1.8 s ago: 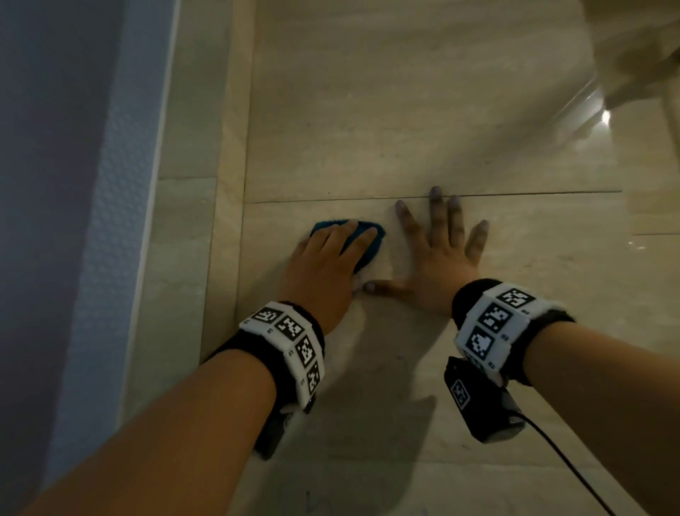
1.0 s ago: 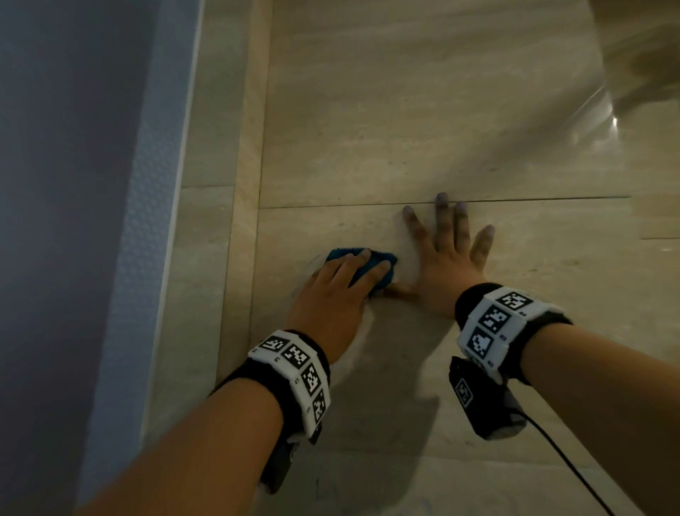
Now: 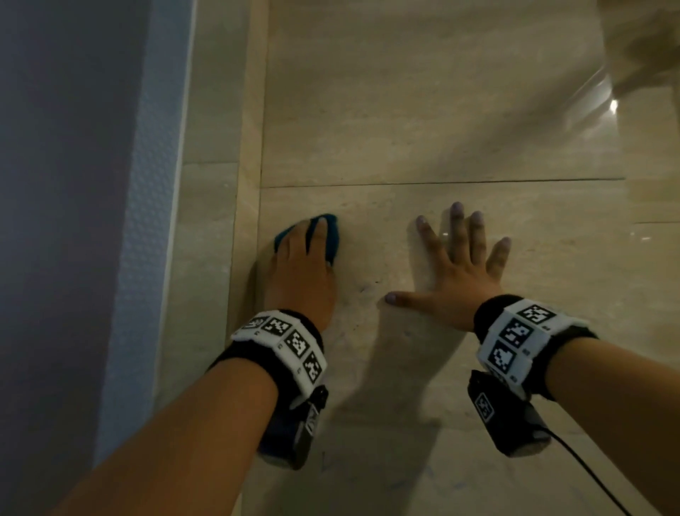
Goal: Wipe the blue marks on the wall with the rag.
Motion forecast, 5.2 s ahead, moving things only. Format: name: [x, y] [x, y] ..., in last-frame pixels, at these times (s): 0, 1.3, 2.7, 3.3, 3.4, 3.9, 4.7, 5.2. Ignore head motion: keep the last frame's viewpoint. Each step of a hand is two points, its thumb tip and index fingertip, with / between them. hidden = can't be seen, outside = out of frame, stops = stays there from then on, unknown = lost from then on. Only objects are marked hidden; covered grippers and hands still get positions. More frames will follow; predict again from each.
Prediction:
blue rag: [312, 238] [360, 290] [372, 278] [345, 319] [336, 311] [300, 263] [343, 325] [344, 301]
left hand: [327, 253]/[317, 209] [359, 312]/[374, 264] [357, 307]/[391, 257] [334, 344]/[359, 292] [331, 334]/[343, 280] [310, 284]/[302, 237] [344, 377]/[358, 321] [343, 330]/[356, 278]
right hand: [382, 298]/[423, 214] [384, 298]/[420, 218] [383, 299]/[421, 216] [381, 327]/[417, 240] [379, 337]/[418, 244] [377, 344]/[421, 244] [377, 346]/[417, 247] [376, 345]/[416, 247]

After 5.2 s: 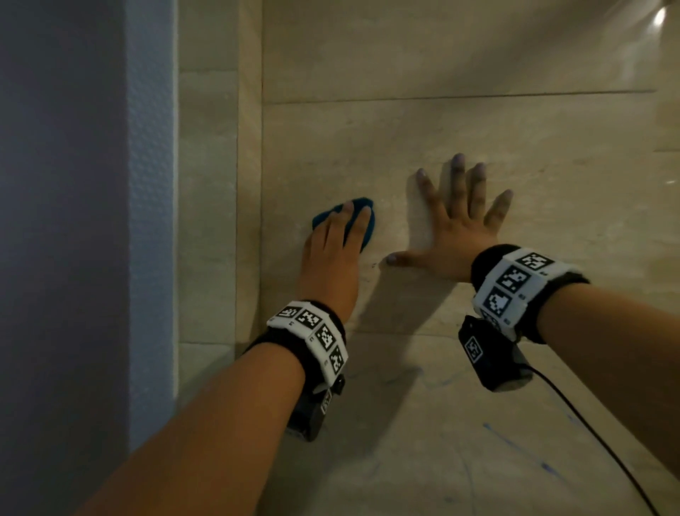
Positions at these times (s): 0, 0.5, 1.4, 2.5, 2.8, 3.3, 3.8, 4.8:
blue rag: [347, 222] [351, 252] [388, 256] [357, 292] [345, 294] [357, 296] [378, 307] [375, 313]
left hand: [346, 250]/[360, 199] [347, 288]/[366, 232] [373, 294]/[412, 259] [368, 326]/[362, 289] [353, 312]/[354, 263] [339, 341]/[375, 283] [365, 341]/[405, 303] [359, 345]/[403, 316]
right hand: [377, 262]/[422, 167] [398, 302]/[443, 195] [391, 303]/[446, 191] [396, 306]/[446, 194] [402, 340]/[436, 228] [402, 343]/[438, 228] [401, 339]/[441, 227] [402, 333]/[440, 229]

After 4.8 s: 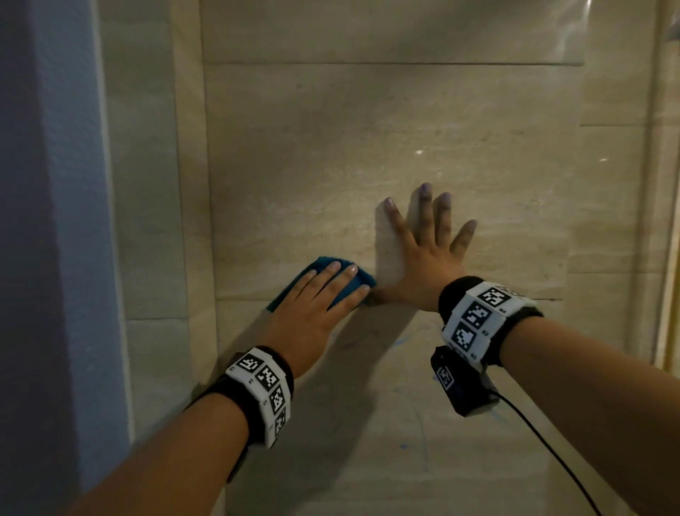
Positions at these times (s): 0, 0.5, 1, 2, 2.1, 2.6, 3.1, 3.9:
blue rag: [331, 281] [313, 286] [310, 300] [290, 309] [291, 310] [295, 329] [324, 353] [316, 346]
left hand: [317, 313]/[359, 283] [305, 317]/[326, 278] [305, 343]/[315, 287] [294, 344]/[295, 295] [297, 346]/[298, 297] [293, 365]/[302, 315] [316, 380]/[337, 344] [302, 377]/[331, 338]
right hand: [357, 298]/[391, 196] [359, 307]/[390, 197] [359, 304]/[390, 199] [341, 369]/[367, 272] [339, 368]/[366, 273] [338, 374]/[366, 272] [340, 358]/[368, 272] [338, 367]/[368, 272]

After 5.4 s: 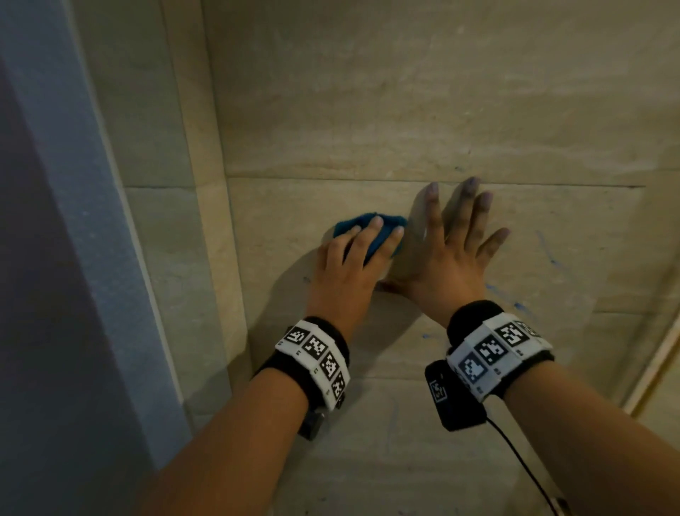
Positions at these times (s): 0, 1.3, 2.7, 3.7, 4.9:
blue rag: [371, 234] [302, 253] [334, 271] [346, 283] [322, 308]
left hand: [362, 270]/[393, 230] [306, 292]/[310, 242] [327, 307]/[344, 264] [335, 319]/[359, 279] [313, 347]/[329, 295]
right hand: [371, 276]/[437, 184] [362, 302]/[417, 204] [364, 300]/[415, 208] [374, 338]/[408, 252] [375, 342]/[410, 253]

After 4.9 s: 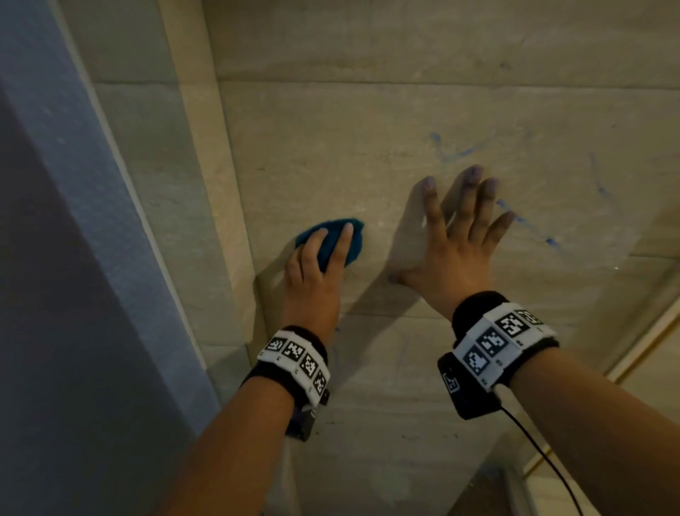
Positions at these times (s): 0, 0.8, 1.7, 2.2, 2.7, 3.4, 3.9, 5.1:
blue rag: [333, 244] [343, 281] [356, 309] [414, 322] [429, 323] [410, 337] [422, 324] [509, 135]
left hand: [323, 284]/[340, 228] [321, 302]/[359, 272] [353, 302]/[364, 278] [429, 318]/[416, 298] [414, 320]/[426, 291] [404, 276]/[407, 284] [404, 296]/[405, 296] [407, 223]/[400, 119]
right hand: [388, 279]/[433, 181] [389, 278]/[431, 182] [420, 266]/[428, 206] [431, 308]/[420, 297] [457, 291]/[434, 282] [416, 326]/[410, 290] [451, 284]/[422, 278] [524, 124]/[521, 93]

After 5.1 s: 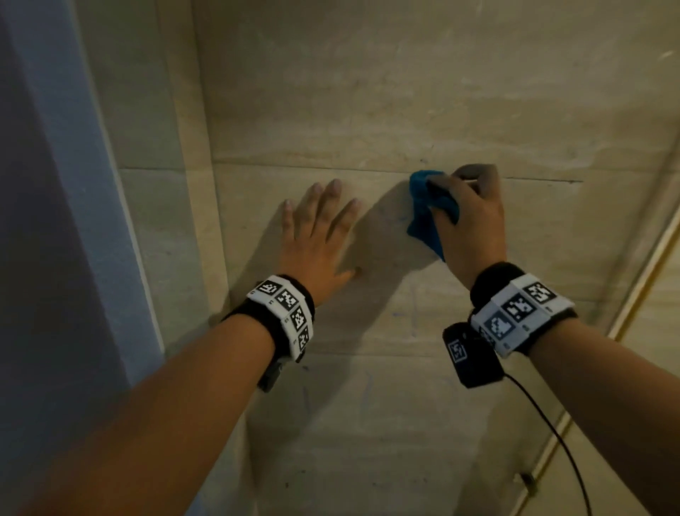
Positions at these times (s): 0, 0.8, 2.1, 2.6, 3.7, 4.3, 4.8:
blue rag: [430, 207] [391, 173] [416, 190] [409, 250] [402, 297] [405, 300] [403, 305]
left hand: [362, 271]/[351, 194] [369, 286]/[348, 198] [366, 289]/[347, 200] [369, 312]/[361, 227] [375, 323]/[364, 230] [375, 325]/[366, 235] [380, 345]/[376, 255]
right hand: [439, 201]/[436, 180] [401, 184]/[393, 166] [433, 197]/[417, 182] [426, 258]/[408, 238] [416, 299]/[393, 289] [424, 310]/[401, 289] [415, 305]/[394, 295]

